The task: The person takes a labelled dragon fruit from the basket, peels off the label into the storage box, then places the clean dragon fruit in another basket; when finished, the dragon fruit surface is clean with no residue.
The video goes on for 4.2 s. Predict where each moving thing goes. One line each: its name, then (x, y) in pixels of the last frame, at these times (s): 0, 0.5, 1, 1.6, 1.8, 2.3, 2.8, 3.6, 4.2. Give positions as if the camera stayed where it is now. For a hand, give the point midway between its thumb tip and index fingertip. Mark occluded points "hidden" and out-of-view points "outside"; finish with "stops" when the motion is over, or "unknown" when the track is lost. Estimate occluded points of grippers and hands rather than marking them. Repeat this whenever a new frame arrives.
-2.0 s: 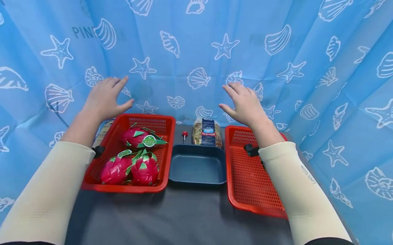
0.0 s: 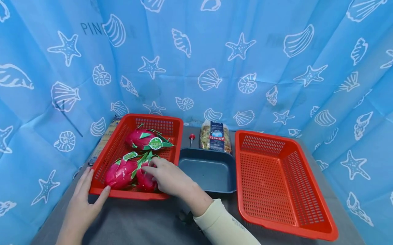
pink dragon fruit: (146, 178) (148, 177) (147, 171) (180, 175) (189, 189) (188, 205) (191, 204) (196, 206) (193, 207)
round green label: (143, 159) (142, 158) (159, 149) (199, 160) (208, 175) (205, 195) (210, 203) (211, 202) (206, 197)
left hand: (105, 178) (105, 177) (105, 178) (105, 178) (105, 178) (106, 178) (105, 180) (190, 200) (190, 205)
right hand: (151, 178) (153, 178) (152, 176) (182, 181) (192, 194) (185, 216) (184, 215) (215, 208) (216, 200)

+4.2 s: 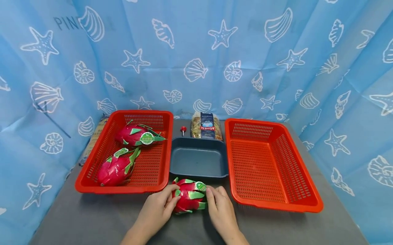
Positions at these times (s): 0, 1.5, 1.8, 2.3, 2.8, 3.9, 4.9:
round green label: (200, 186) (181, 158) (178, 163) (178, 169) (178, 169) (179, 174) (180, 174)
left hand: (184, 195) (177, 198) (176, 198) (176, 198) (175, 201) (175, 203) (176, 207)
right hand: (210, 187) (190, 156) (184, 165) (186, 173) (187, 174) (189, 172) (303, 185)

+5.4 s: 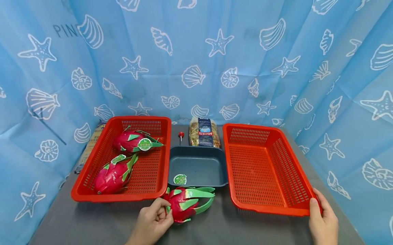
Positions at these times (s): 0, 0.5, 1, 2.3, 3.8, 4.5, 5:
pink dragon fruit: (183, 204) (183, 202) (188, 205) (244, 164) (259, 191) (253, 188) (253, 188)
left hand: (175, 212) (175, 212) (180, 214) (234, 166) (262, 194) (240, 208) (111, 176)

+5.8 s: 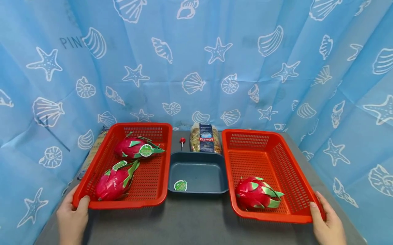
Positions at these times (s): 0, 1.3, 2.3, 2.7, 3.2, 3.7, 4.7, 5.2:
pink dragon fruit: (115, 182) (115, 182) (110, 182) (113, 184) (113, 177) (129, 169) (184, 215) (185, 213)
round green label: (120, 165) (120, 165) (120, 165) (130, 164) hidden hidden hidden hidden
right hand: (319, 196) (161, 162) (111, 181) (117, 182) (118, 172) (138, 164) (190, 210) (190, 210)

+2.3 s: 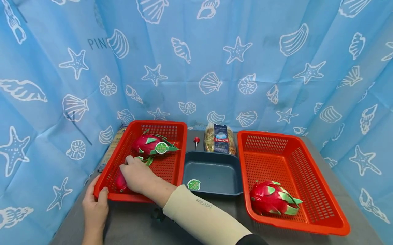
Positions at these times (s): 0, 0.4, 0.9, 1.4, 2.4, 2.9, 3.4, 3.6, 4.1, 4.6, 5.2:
pink dragon fruit: (127, 177) (130, 178) (130, 172) (147, 166) (198, 215) (198, 213) (198, 212) (199, 211) stops
round green label: (139, 159) (147, 161) hidden hidden hidden hidden hidden hidden hidden (214, 209) (212, 207)
left hand: (105, 180) (105, 180) (106, 179) (105, 179) (105, 179) (105, 179) (184, 200) (203, 208) (204, 209) (203, 211) (201, 212)
right hand: (129, 175) (134, 177) (135, 168) (155, 161) (204, 210) (203, 209) (206, 211) (207, 211) (206, 208) (223, 205) (220, 203)

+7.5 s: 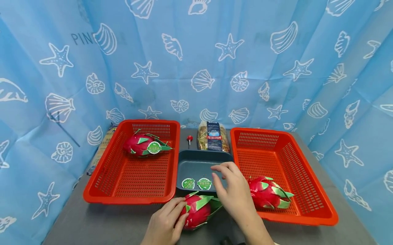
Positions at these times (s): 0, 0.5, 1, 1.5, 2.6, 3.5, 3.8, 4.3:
pink dragon fruit: (196, 211) (196, 211) (196, 212) (193, 211) (242, 142) (258, 167) stops
left hand: (193, 211) (194, 213) (194, 213) (193, 213) (240, 139) (262, 162) (261, 160) (246, 153)
right hand: (215, 173) (263, 177) (323, 191) (333, 204) (338, 202) stops

